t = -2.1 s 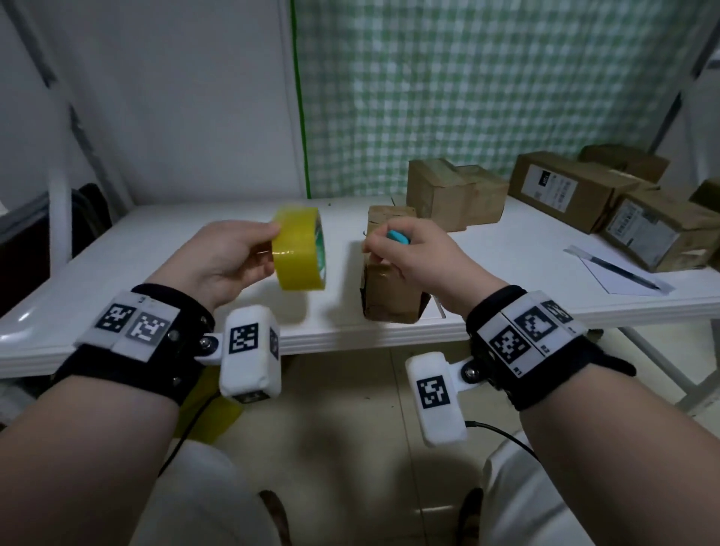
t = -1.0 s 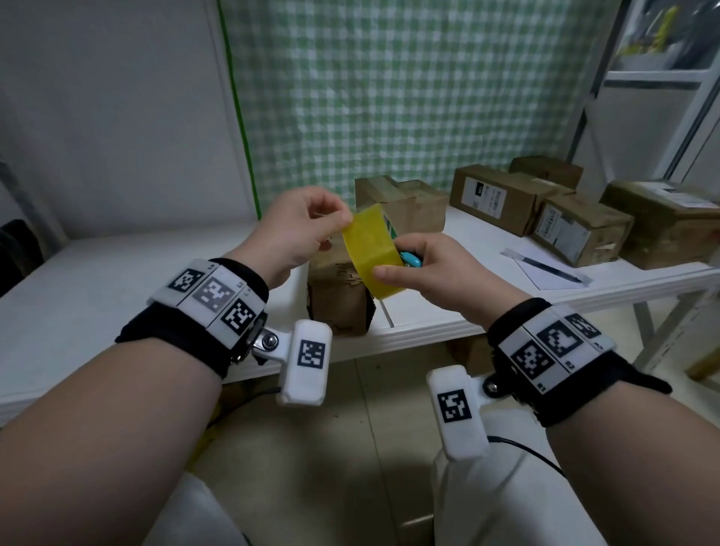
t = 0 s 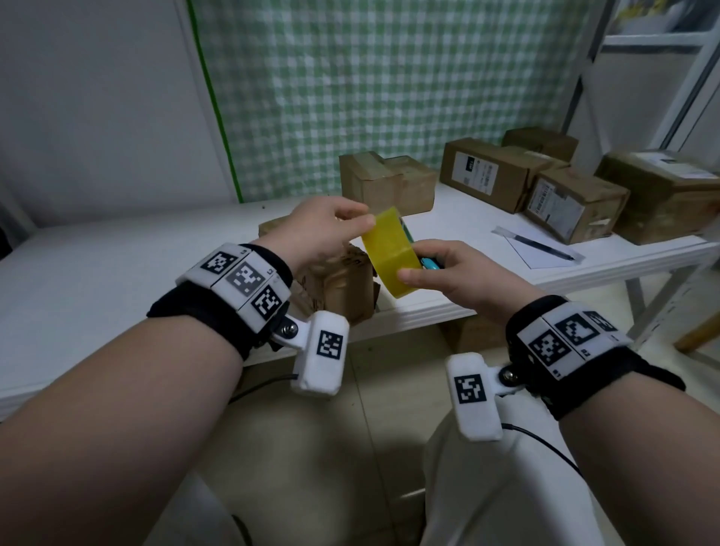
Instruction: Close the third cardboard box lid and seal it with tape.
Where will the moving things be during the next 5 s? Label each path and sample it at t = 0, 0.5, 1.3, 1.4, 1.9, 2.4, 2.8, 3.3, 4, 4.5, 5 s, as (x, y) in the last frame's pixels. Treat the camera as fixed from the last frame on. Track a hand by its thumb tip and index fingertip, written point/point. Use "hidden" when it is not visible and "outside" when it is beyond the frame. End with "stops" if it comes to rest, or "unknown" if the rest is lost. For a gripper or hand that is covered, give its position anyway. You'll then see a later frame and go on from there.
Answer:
yellow tape roll: (391, 252) (412, 266) (430, 277) (427, 280) (427, 293) (417, 321) (408, 321) (403, 317) (400, 319) (395, 328) (391, 332)
small blue cutter: (429, 265) (449, 255) (448, 256) (447, 259) hidden hidden hidden hidden hidden hidden hidden
left hand: (377, 215)/(373, 211) (383, 211)/(379, 219) (389, 226)/(382, 236) (395, 213)/(390, 225) (378, 198)/(369, 216) (369, 189)/(356, 206) (345, 217)/(329, 231) (339, 223)/(325, 237) (340, 231)/(325, 240) (330, 231)/(332, 233) (366, 303)/(356, 240)
right hand: (397, 272)/(386, 263) (413, 244)/(424, 270) (413, 246)/(427, 255) (415, 248)/(428, 262) (410, 249)/(424, 270) (392, 272)/(411, 286) (381, 267)/(402, 277) (374, 264)/(395, 274) (373, 267)/(392, 280) (367, 279)/(388, 293) (364, 285)/(383, 301)

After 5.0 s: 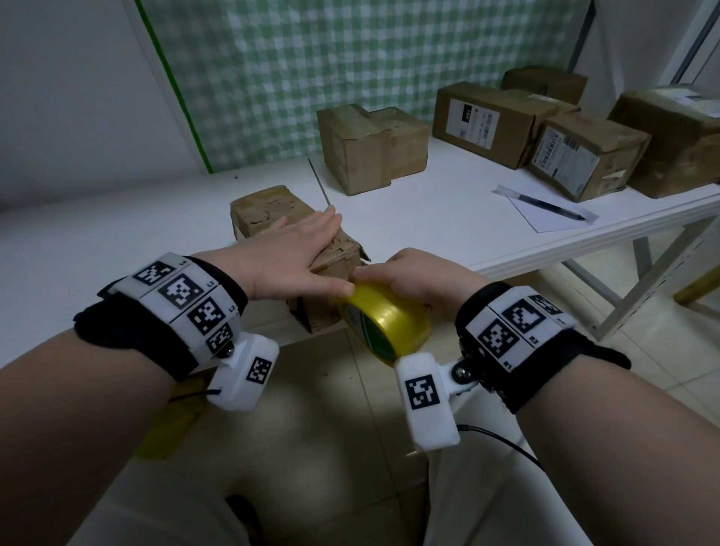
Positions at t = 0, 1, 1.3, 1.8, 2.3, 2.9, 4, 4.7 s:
yellow tape roll: (386, 321) (340, 312) (341, 314) (357, 344) (339, 344) (329, 339) (277, 346) (278, 350)
small blue cutter: hidden hidden hidden hidden hidden hidden (343, 311) (298, 277)
left hand: (354, 292)/(339, 215) (293, 272)/(325, 217) (329, 235)/(324, 208) (328, 241)/(324, 208) (327, 245)/(322, 206) (309, 231)/(298, 194) (273, 300)/(281, 297) (273, 301)/(281, 297)
right hand: (351, 270)/(375, 284) (326, 286)/(342, 299) (327, 282)/(339, 299) (330, 296)/(348, 316) (322, 304)/(334, 312) (313, 294)/(320, 306) (325, 301)/(305, 300) (291, 274)/(285, 279)

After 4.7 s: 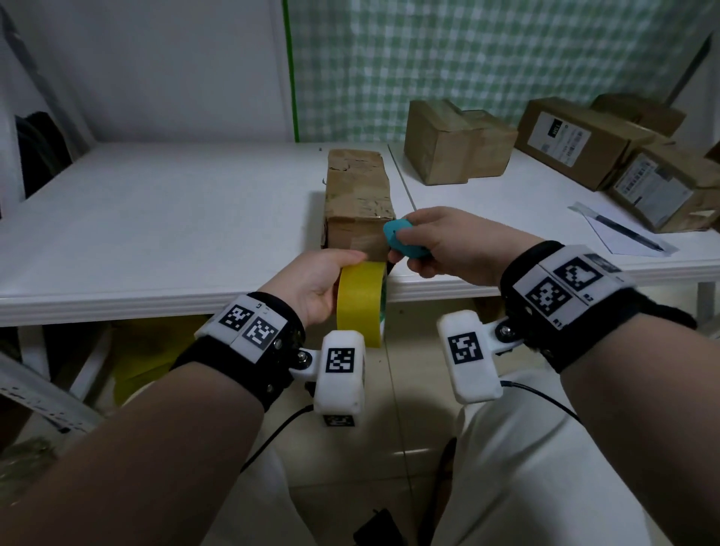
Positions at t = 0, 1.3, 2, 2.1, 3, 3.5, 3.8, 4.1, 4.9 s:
yellow tape roll: (361, 302) (352, 295) (261, 261) (268, 254) (293, 250) (293, 247) (294, 247) (294, 248) (299, 251)
small blue cutter: (402, 238) (402, 255) (399, 172) (397, 175) (401, 183) (416, 166) (407, 179) (398, 192) (410, 179)
left hand: (368, 257)/(371, 256) (364, 255)/(365, 254) (282, 184)/(275, 214) (299, 177)/(275, 210) (339, 188)/(307, 204) (337, 190)/(308, 204) (337, 189)/(308, 203) (337, 189)/(307, 204) (343, 196)/(326, 211)
right hand: (398, 233)/(388, 238) (408, 250)/(410, 253) (349, 222)/(372, 186) (346, 223)/(371, 189) (355, 242)/(371, 194) (353, 182)/(384, 174) (369, 168)/(388, 178) (352, 196)/(387, 188) (361, 225)/(383, 182)

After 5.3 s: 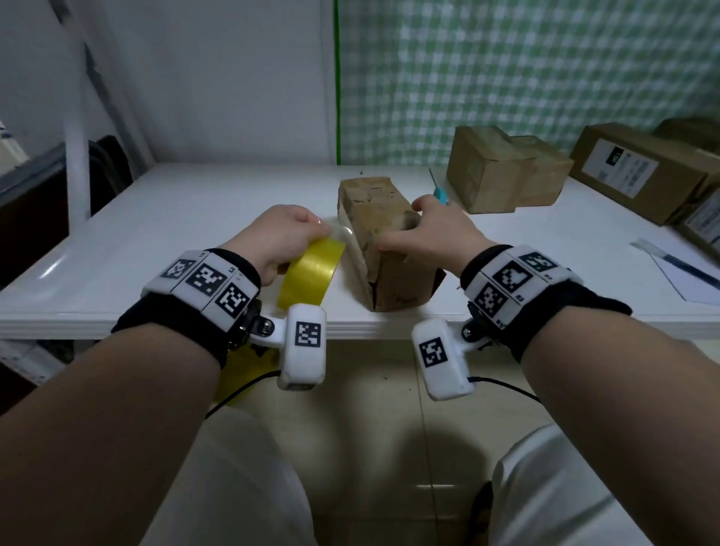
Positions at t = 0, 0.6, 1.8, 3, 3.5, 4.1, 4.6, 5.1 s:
yellow tape roll: (312, 275) (295, 251) (403, 268) (448, 293) (442, 287) (454, 293) (448, 295) (446, 297)
long worn cardboard box: (387, 242) (382, 257) (386, 253) (409, 253) stops
left hand: (333, 227)/(334, 231) (312, 189)/(319, 194) (366, 204)/(387, 222) (381, 177)/(376, 183) (373, 204)/(369, 215) (382, 207)/(372, 220) (377, 208)/(368, 225) (378, 212)/(368, 226)
right hand: (371, 242)/(406, 214) (448, 246)/(415, 217) (397, 239)/(387, 247) (420, 230)/(431, 262) (428, 244)/(427, 254) (440, 243)/(435, 258) (431, 242)/(427, 258) (430, 244)/(431, 258)

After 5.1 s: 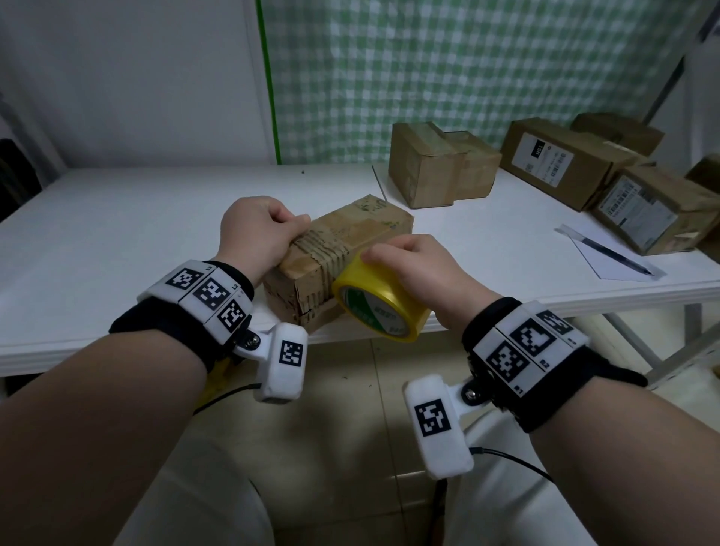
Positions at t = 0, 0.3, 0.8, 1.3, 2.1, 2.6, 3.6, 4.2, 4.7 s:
yellow tape roll: (380, 296) (378, 298) (374, 299) (371, 300) (367, 306) (365, 305) (365, 305) (367, 319) (356, 308)
left hand: (311, 213)/(301, 228) (311, 220)/(300, 231) (303, 221)/(285, 209) (328, 274)/(332, 222) (321, 294)/(348, 227) (346, 248)/(331, 218) (348, 251)/(335, 215) (349, 261)/(335, 213) (344, 254)/(338, 208)
right hand: (361, 244)/(363, 259) (358, 248)/(360, 267) (356, 249)/(357, 267) (354, 251)/(357, 271) (353, 257)/(356, 268) (352, 257)/(351, 270) (351, 262)/(346, 284) (345, 267)/(347, 285) (345, 280)/(342, 287)

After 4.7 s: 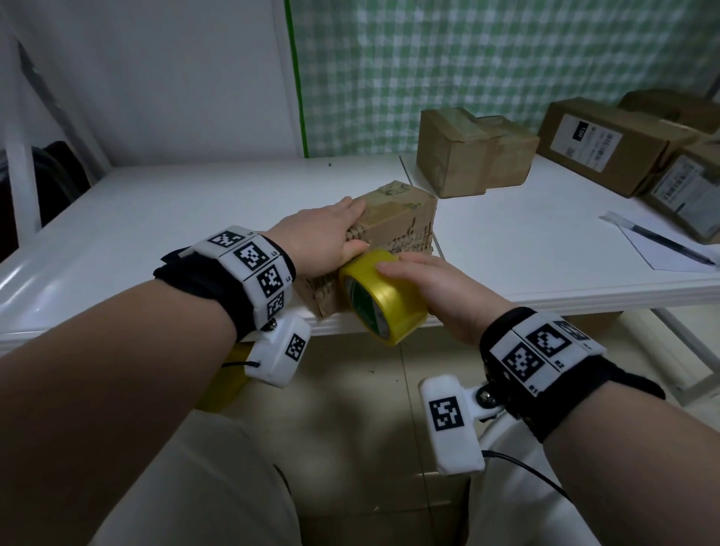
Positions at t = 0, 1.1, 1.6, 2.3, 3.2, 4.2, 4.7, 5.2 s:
yellow tape roll: (382, 296) (320, 294) (281, 286) (297, 286) (292, 283) stops
long worn cardboard box: (369, 241) (369, 241) (328, 231) (340, 230) stops
small blue cutter: hidden (358, 287) (345, 171) (328, 176) (326, 209) (308, 224) (305, 227) (340, 225)
left hand: (370, 242)/(364, 195) (320, 256)/(329, 257) (296, 247)/(298, 247) (309, 241)/(315, 245) (303, 236)/(308, 243) (302, 238)/(309, 245) (302, 239)/(310, 246) (302, 237)/(304, 243)
right hand: (371, 266)/(368, 275) (336, 270)/(325, 278) (309, 214)/(320, 186) (299, 220)/(315, 194) (318, 210)/(328, 210) (303, 224)/(308, 219) (305, 217)/(303, 216) (337, 218)/(341, 214)

